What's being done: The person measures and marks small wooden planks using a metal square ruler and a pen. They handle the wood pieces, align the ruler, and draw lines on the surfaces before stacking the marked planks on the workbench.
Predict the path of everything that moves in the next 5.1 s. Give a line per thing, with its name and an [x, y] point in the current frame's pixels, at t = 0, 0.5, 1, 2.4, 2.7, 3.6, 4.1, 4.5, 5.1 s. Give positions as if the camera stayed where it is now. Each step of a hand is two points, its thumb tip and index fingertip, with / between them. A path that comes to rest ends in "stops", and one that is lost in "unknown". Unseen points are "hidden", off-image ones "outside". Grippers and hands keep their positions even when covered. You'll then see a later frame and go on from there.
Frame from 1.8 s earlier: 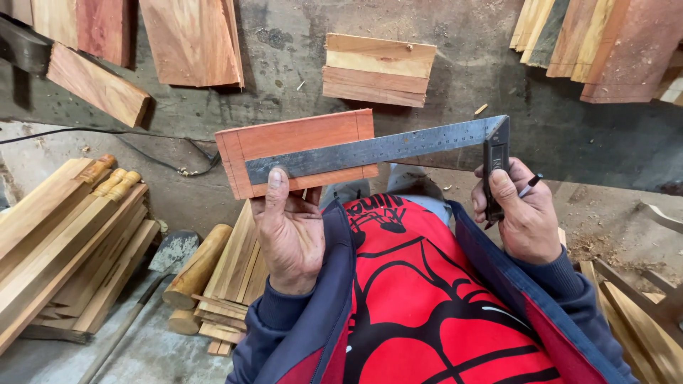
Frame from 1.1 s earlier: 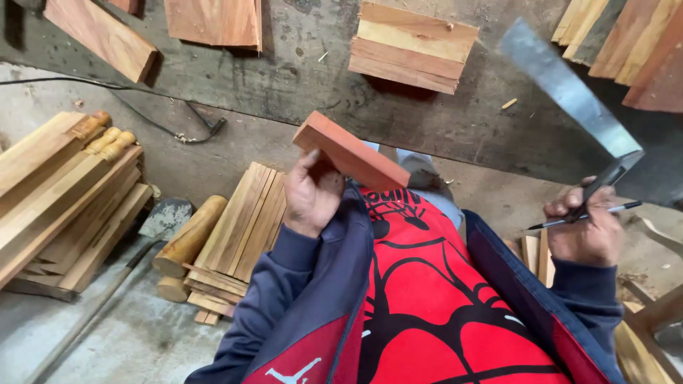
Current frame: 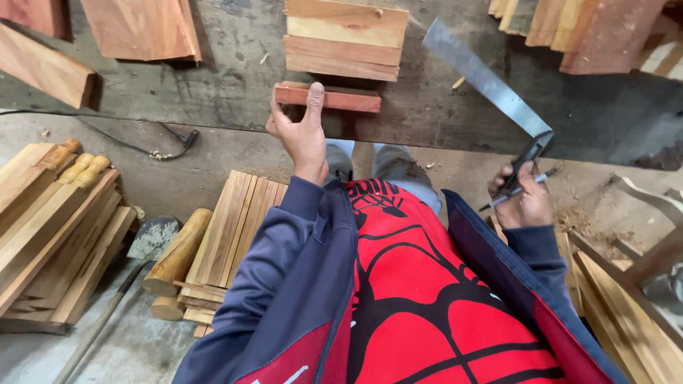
reddish plank with pen lines: [329, 99] [326, 98] [326, 98] [326, 98] [326, 98] [326, 98] [326, 98] [326, 98] [315, 132]
metal square ruler: [504, 96] [447, 126] [402, 127] [401, 126] [401, 127] [403, 123] [401, 123] [485, 114] [495, 79]
pen with black cap: [518, 190] [492, 192] [461, 192] [464, 191] [465, 191] [472, 181] [470, 179] [504, 190] [521, 171]
left hand: [320, 91]/[276, 88] [277, 113]/[255, 97] [297, 114]/[299, 115] [294, 112]/[299, 113] [294, 113]/[299, 114] [299, 112]/[297, 117] [298, 113]/[297, 118] [279, 117]/[281, 127] [302, 148]/[296, 133]
right hand: [524, 162]/[515, 161] [486, 167]/[476, 166] [457, 165]/[451, 165] [459, 163]/[452, 164] [459, 163]/[452, 163] [460, 158]/[450, 159] [456, 158]/[445, 161] [509, 166]/[498, 168] [524, 140]/[518, 141]

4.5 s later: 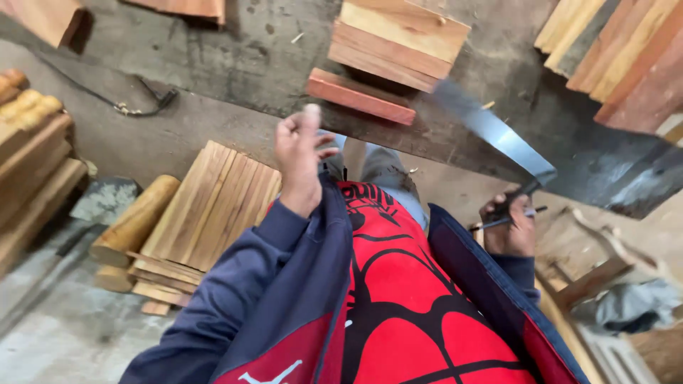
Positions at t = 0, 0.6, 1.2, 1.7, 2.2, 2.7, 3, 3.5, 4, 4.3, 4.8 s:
reddish plank with pen lines: [360, 97] [336, 127] [371, 189] [370, 120] [363, 121] stops
metal square ruler: [507, 142] [516, 106] [526, 92] [488, 144] [437, 155] [435, 152] [435, 151] [434, 146] stops
pen with black cap: [510, 219] [520, 200] [546, 188] [537, 211] [509, 205] [505, 199] [506, 197] [508, 189] [507, 183] [509, 180] [499, 188]
left hand: [318, 110]/[310, 118] [320, 142]/[315, 125] [348, 198]/[379, 147] [361, 135]/[355, 140] [344, 148]/[348, 156] [337, 145]/[343, 154] [338, 146]/[347, 152] [343, 144]/[350, 148] [344, 142]/[350, 147] [341, 143]/[347, 152] [339, 147]/[334, 151]
right hand: [520, 196]/[509, 196] [530, 172]/[524, 171] [557, 162]/[550, 167] [527, 192]/[520, 194] [490, 185]/[480, 188] [487, 180]/[479, 185] [486, 180]/[479, 185] [489, 173]/[481, 177] [486, 169]/[476, 174] [485, 168]/[477, 178] [485, 171]/[478, 180]

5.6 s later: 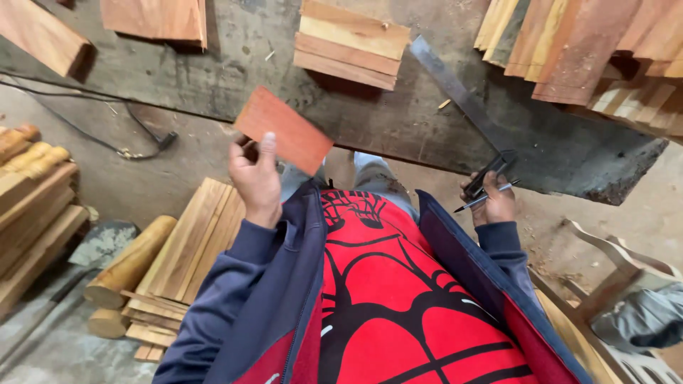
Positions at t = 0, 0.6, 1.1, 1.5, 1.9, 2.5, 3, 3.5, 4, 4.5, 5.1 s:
reddish plank with pen lines: [284, 130] [416, 141] [522, 149] [581, 30] [574, 54] stops
metal square ruler: [472, 110] [468, 102] [543, 185] [507, 179] [486, 128] [482, 96] stops
pen with black cap: [486, 196] [512, 156] [555, 256] [534, 245] [513, 198] [438, 108] [415, 102] [474, 139] [450, 135] [363, 137] [367, 184]
light brown plank: [43, 36] [43, 36] [43, 36] [43, 36] [43, 36] [43, 36] [43, 36] [45, 23] [53, 44] [292, 109] [312, 128]
left hand: [268, 130]/[256, 131] [435, 177]/[412, 122] [525, 178]/[556, 116] [630, 21]/outside [360, 97]/[326, 74] [290, 60]/[287, 39] [245, 44]/[234, 23] outside [1, 61]/outside [259, 123]/[253, 102] [303, 136]/[299, 111]
right hand: [490, 171]/[486, 172] [503, 150]/[503, 167] [560, 233]/[556, 232] [529, 231]/[521, 232] [504, 184]/[501, 192] [422, 95]/[430, 85] [397, 86]/[405, 78] [465, 120]/[460, 111] [436, 97]/[431, 93] [322, 136]/[331, 113] [361, 166]/[345, 149]

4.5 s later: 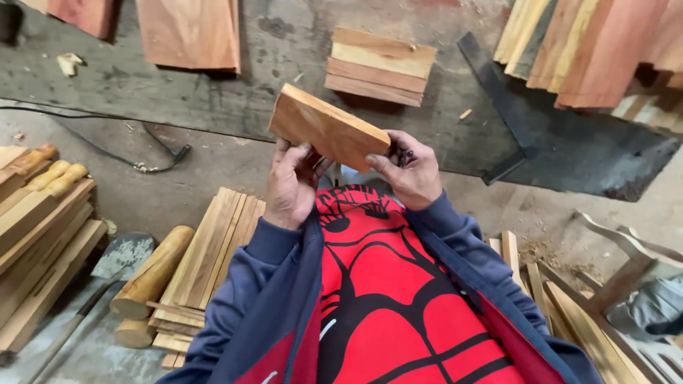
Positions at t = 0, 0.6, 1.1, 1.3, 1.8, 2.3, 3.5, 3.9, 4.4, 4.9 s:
pen with black cap: [407, 156] [415, 201] [440, 168] [483, 167] [434, 171] [387, 176] [460, 148] [452, 138] [355, 109] [468, 163]
light brown plank: [329, 128] [349, 145] [394, 173] [400, 164] [370, 177] [364, 140] [108, 83] stops
deep red plank: [82, 15] [82, 15] [82, 15] [82, 15] [82, 15] [82, 15] [82, 15] outside [314, 140] [431, 163]
left hand: [307, 147]/[300, 128] [347, 157]/[341, 132] [392, 185]/[395, 170] [389, 182]/[395, 161] [344, 157]/[348, 155] [376, 180]/[358, 136] [111, 20]/[24, 1] outside/[53, 3] [289, 179]/[319, 176] [451, 241]/[446, 147]
right hand: [367, 157]/[374, 134] [406, 183]/[394, 170] [411, 167]/[419, 135] [446, 164]/[449, 143] [412, 164]/[406, 157] [372, 171]/[372, 161] [426, 132]/[442, 115] [421, 117]/[425, 108] [325, 123]/[311, 106] [469, 141]/[438, 141]

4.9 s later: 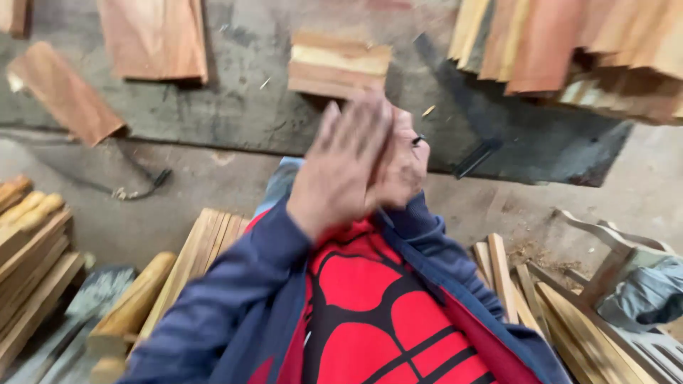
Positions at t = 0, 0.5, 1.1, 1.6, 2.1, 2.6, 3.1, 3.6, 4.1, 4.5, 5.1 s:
metal square ruler: [465, 101] [465, 101] [465, 101] [465, 101] [465, 101] [465, 101] [465, 101] [465, 101] [465, 101] [463, 103] [400, 81]
pen with black cap: [416, 141] [469, 184] [471, 171] [410, 200] [397, 178] [387, 161] [379, 148] [378, 115] [379, 116] [490, 146] [408, 142]
deep red plank: [382, 144] [387, 170] [351, 169] [360, 139] [357, 147] [377, 164] [341, 131] [330, 96] [332, 96] [361, 96] [366, 101]
stack of small planks: [338, 66] [338, 66] [338, 66] [338, 66] [338, 66] [338, 66] [338, 66] [338, 66] [335, 61] [362, 60] [370, 63]
left hand: [403, 212]/[388, 121] [394, 150]/[409, 144] [324, 124]/[387, 145] [353, 136]/[332, 112] [360, 161]/[350, 176] [361, 172]/[371, 166] [307, 118]/[298, 112] [310, 101]/[282, 80] [322, 112]/[275, 64] [340, 107]/[358, 24] [356, 107]/[362, 31]
right hand: [414, 118]/[387, 123] [471, 149]/[477, 114] [457, 151]/[462, 118] [376, 195]/[392, 151] [383, 184]/[388, 167] [394, 211]/[409, 166] [378, 137]/[374, 121] [354, 101]/[375, 101] [360, 106]/[384, 85] [477, 137]/[500, 142] [405, 123]/[413, 105]

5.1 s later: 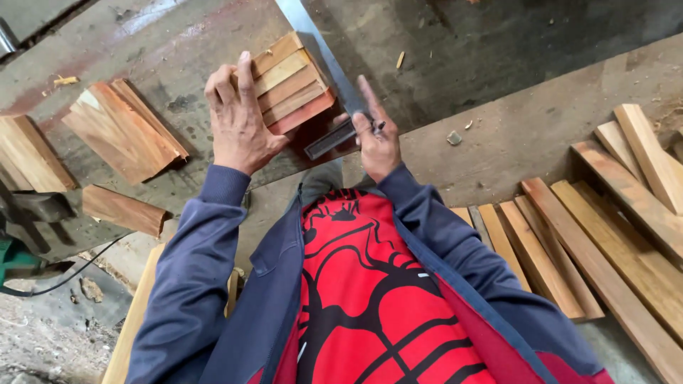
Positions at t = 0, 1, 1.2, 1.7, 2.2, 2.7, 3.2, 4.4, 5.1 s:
metal square ruler: [331, 66] [318, 54] [315, 53] [317, 56] [318, 54] [316, 54] [319, 56] [376, 54] [387, 57]
pen with black cap: [372, 130] [355, 113] [354, 115] [354, 111] [353, 117] [358, 109] [360, 112] hidden [345, 143]
deep red plank: [303, 113] [298, 117] [292, 123] [287, 122] [289, 120] [286, 117] [307, 111] [299, 125] [299, 124]
stack of small planks: [280, 77] [256, 87] [257, 86] [256, 85] [258, 87] [256, 80] [280, 76] [275, 93] [276, 92]
left hand: [298, 124]/[243, 58] [260, 106]/[201, 62] [228, 82]/[215, 72] [224, 95]/[174, 71] [226, 110]/[216, 112] [254, 109]/[188, 99] [310, 122]/[253, 49] [298, 134]/[251, 65] [289, 133]/[248, 63]
right hand: [358, 113]/[361, 83] [332, 106]/[337, 69] [331, 104]/[333, 68] [332, 102]/[334, 68] [333, 100]/[336, 67] [336, 98]/[338, 66] [337, 105]/[338, 66] [405, 78]/[379, 43] [325, 126]/[317, 121]

